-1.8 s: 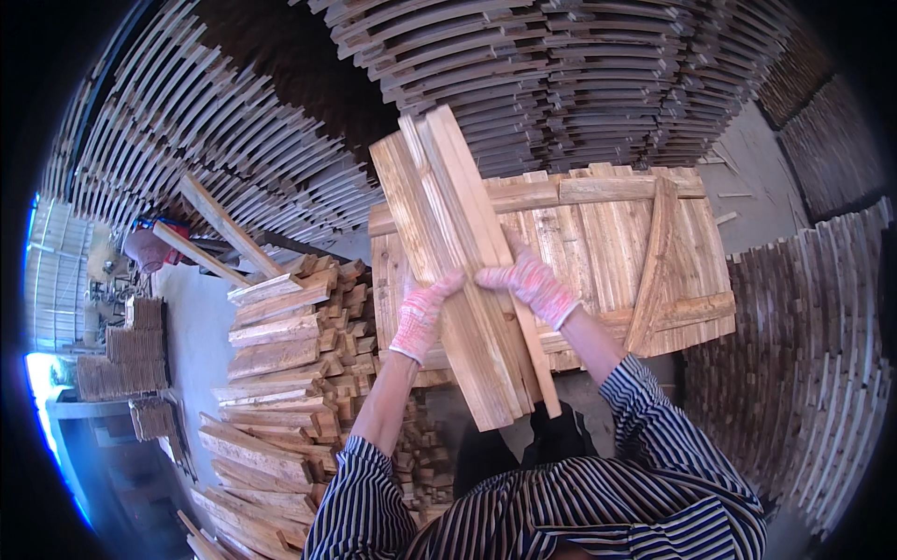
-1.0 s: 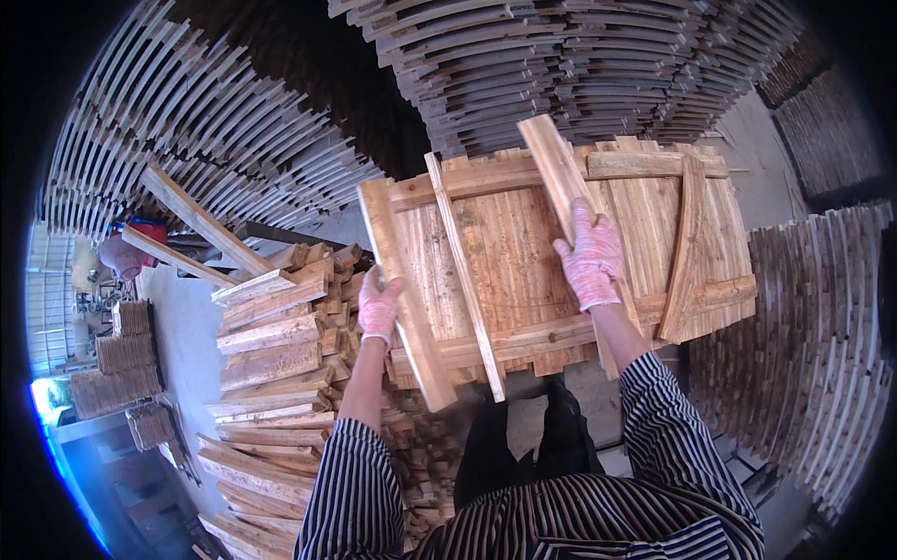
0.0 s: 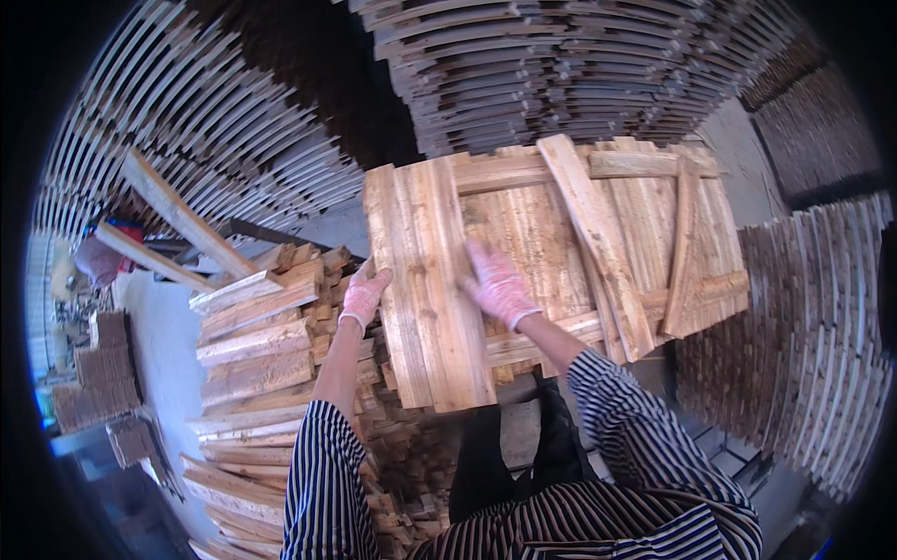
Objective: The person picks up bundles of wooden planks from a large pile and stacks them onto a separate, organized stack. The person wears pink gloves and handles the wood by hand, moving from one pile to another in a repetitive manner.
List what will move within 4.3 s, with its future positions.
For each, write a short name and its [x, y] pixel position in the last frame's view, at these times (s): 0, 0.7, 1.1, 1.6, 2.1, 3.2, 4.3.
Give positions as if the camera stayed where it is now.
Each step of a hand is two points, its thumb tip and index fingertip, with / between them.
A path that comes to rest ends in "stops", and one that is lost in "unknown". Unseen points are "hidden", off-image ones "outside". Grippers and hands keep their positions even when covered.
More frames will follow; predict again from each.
wooden plank: [596, 245] [482, 273] [492, 266] stops
wooden plank: [584, 263] [584, 263] [544, 249] [530, 254] stops
brown wooden plank: [683, 248] [683, 248] [683, 248] [690, 252] [557, 250] hidden [561, 250]
bundle of wooden planks: hidden hidden hidden hidden hidden [244, 443] [435, 368]
left hand: [393, 267]/[387, 251] [388, 269]/[382, 255] [388, 265]/[384, 251] [385, 265]/[385, 250] [405, 255]/[386, 245] [449, 426]/[420, 416] [405, 372]/[425, 345]
right hand: [471, 271]/[485, 227] [492, 261]/[514, 227] [516, 257]/[541, 224] [678, 250]/[703, 234] [546, 260]/[563, 232] [306, 437]/[288, 406] [455, 424]/[449, 338]

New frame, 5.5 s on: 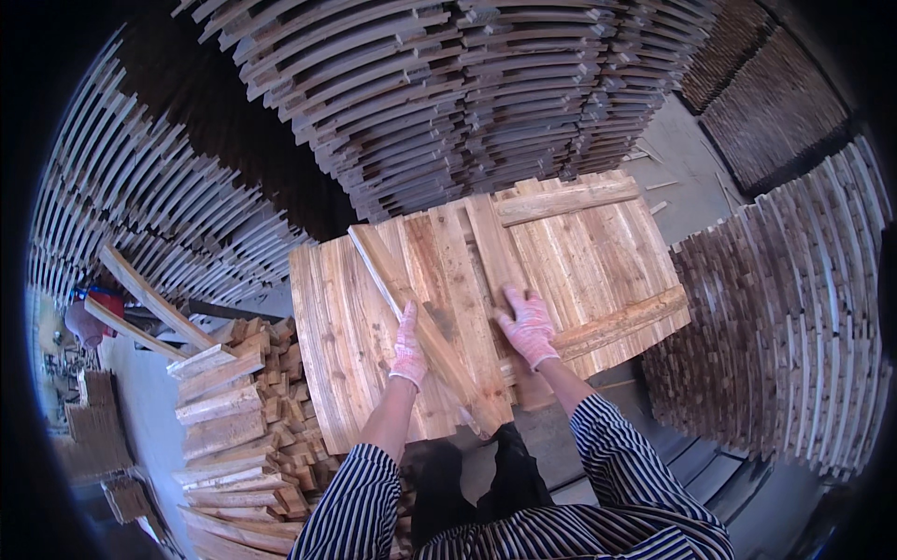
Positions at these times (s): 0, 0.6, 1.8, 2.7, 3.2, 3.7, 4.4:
bundle of wooden planks: [428, 329] [552, 282] hidden hidden hidden hidden hidden
bundle of curved wooden planks: outside outside outside outside outside outside [322, 455]
left hand: [405, 304]/[415, 302] [325, 339]/[308, 345] [363, 541]/[370, 527] outside outside outside/[315, 538] [269, 460]/[304, 419]
right hand: [487, 315]/[504, 285] [538, 297]/[554, 269] [453, 323]/[460, 279] [305, 544]/[286, 510] outside/[286, 558] outside/[243, 537] [391, 504]/[364, 436]

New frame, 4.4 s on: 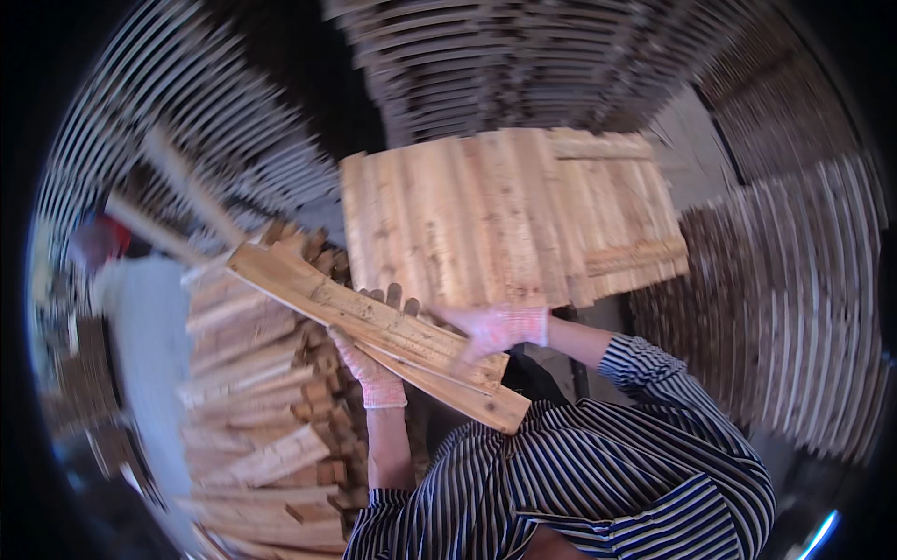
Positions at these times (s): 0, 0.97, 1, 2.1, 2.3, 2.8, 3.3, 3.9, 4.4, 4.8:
bundle of curved wooden planks: [376, 333] [522, 236] [508, 214] [594, 221] [592, 215] hidden hidden hidden hidden hidden
knotty wooden plank: hidden hidden hidden [275, 471] [275, 471] [275, 471] [275, 471] [324, 306] [492, 384] [460, 362]
left hand: [327, 331]/[368, 289] [507, 198]/[515, 210] [510, 194]/[520, 209] [361, 240]/[351, 257] [362, 245]/[345, 263] [360, 347]/[373, 355] [376, 417]/[397, 394] [320, 319]/[342, 286] [360, 262]/[328, 272] [368, 261]/[364, 272]
right hand: [452, 373]/[423, 310] [541, 236]/[554, 202] [534, 240]/[545, 201] [594, 203]/[600, 191] [595, 209]/[602, 197] [592, 203]/[600, 188] [331, 383]/[320, 355] [436, 344]/[400, 287] [477, 387]/[467, 391] [432, 358]/[429, 356]

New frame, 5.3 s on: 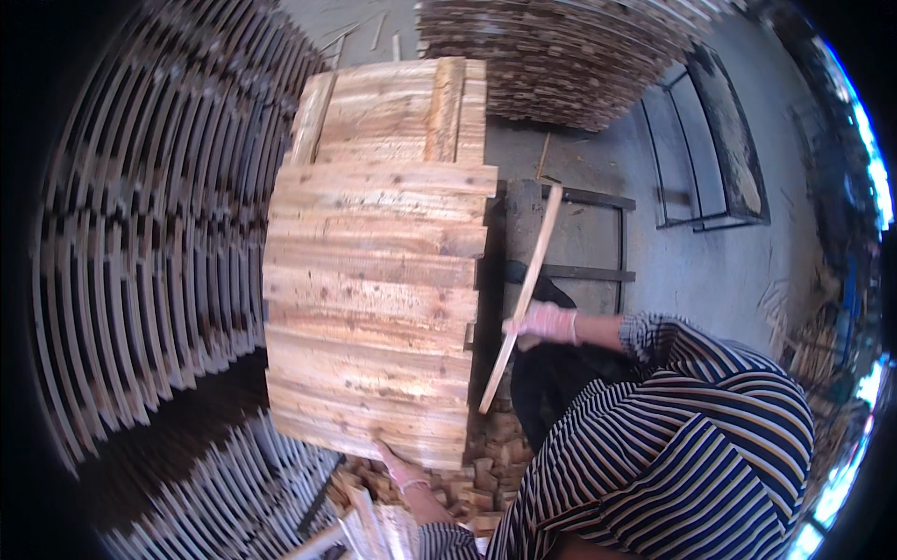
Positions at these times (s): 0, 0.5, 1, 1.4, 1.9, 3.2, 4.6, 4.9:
knotty wooden plank: [521, 300] [492, 280] [434, 176] [375, 153] [394, 143] hidden hidden hidden
bundle of pale wooden planks: hidden hidden hidden hidden hidden outside [253, 430] [341, 232]
yellowish wooden plank: hidden hidden hidden hidden hidden outside [280, 455] [354, 309]
left hand: [374, 441]/[387, 434] [382, 438]/[386, 432] [405, 369]/[359, 388] [473, 308]/[397, 314] [475, 312]/[421, 343] outside [342, 434]/[312, 432] [331, 305]/[331, 297]
right hand: [506, 331]/[506, 333] [485, 307]/[479, 309] [449, 205]/[462, 175] [367, 150]/[377, 136] [368, 147]/[364, 120] outside [368, 408]/[311, 369] [354, 246]/[344, 215]

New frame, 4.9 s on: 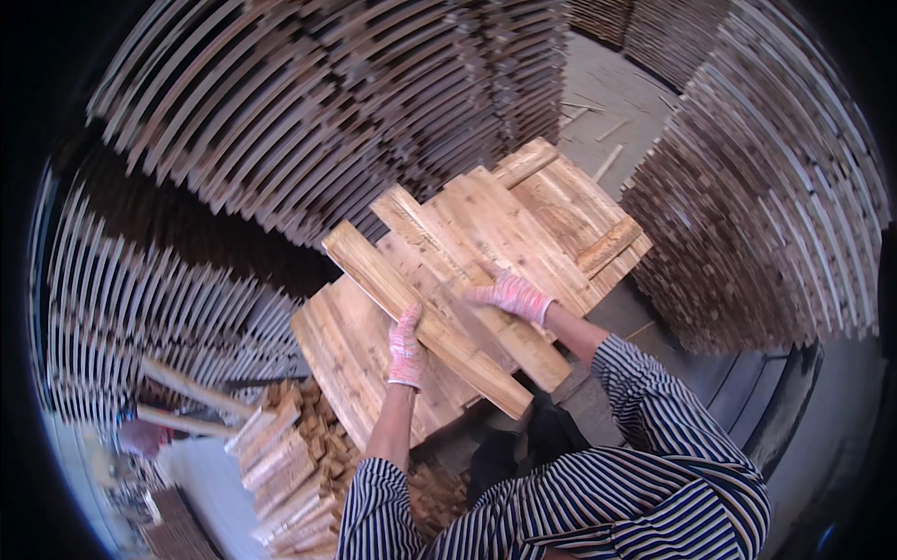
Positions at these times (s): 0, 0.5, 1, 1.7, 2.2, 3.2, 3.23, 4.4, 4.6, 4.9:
bundle of pale wooden planks: [469, 284] [535, 250] [554, 211] [578, 181] [607, 192] [571, 185] [574, 185] [560, 187] hidden hidden
yellowish wooden plank: [425, 322] [465, 306] [461, 308] [448, 320] [480, 295] [507, 276] [508, 275] [430, 291] [372, 325] [347, 300]
left hand: [415, 306]/[419, 300] [448, 278]/[457, 280] [446, 277]/[449, 282] [429, 290]/[432, 294] [457, 266]/[467, 271] [484, 254]/[493, 258] [487, 252]/[497, 256] [431, 285]/[460, 266] [364, 330]/[393, 307] [377, 462]/[384, 444]
right hand: [466, 294]/[475, 264] [528, 286]/[533, 240] [551, 233]/[551, 207] [559, 204]/[564, 177] [504, 240]/[520, 208] [571, 181]/[566, 169] [577, 178]/[573, 167] [483, 301]/[457, 275] [409, 318]/[376, 303] [364, 297]/[335, 289]

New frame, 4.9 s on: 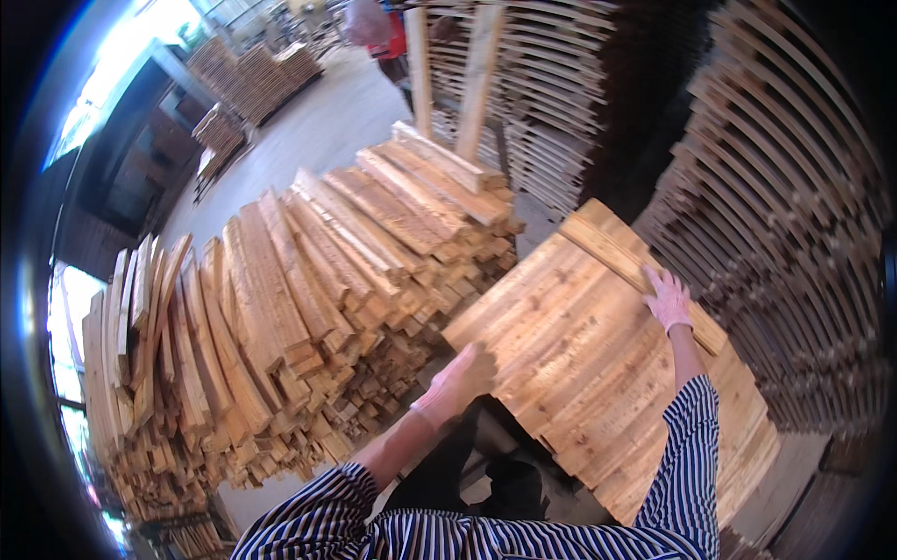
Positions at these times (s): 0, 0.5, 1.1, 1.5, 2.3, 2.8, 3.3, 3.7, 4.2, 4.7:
wooden plank: hidden [408, 159] [408, 159] [407, 164] [612, 327] [675, 530] [635, 491] [602, 506] hidden hidden
wooden plank: hidden [402, 181] [402, 181] [402, 181] [569, 295] [547, 384] [538, 377] [519, 357] stops
wooden plank: hidden hidden hidden hidden hidden hidden hidden [271, 280] [271, 282] [313, 307]
left hand: [471, 350]/[489, 348] [383, 403]/[409, 409] [381, 413]/[390, 407] [373, 401]/[390, 406] [584, 321]/[597, 325] [551, 425]/[577, 372] [550, 419]/[579, 390] [518, 431]/[494, 388] [332, 369]/[308, 354] [283, 308]/[330, 293]
right hand: [648, 299]/[653, 263] [491, 193]/[509, 162] [489, 177]/[505, 157] [484, 234]/[497, 191] [559, 379]/[613, 354] [657, 549]/[690, 522] [648, 532]/[668, 506] [555, 445]/[590, 408] [284, 359]/[300, 302] [370, 389]/[380, 328]

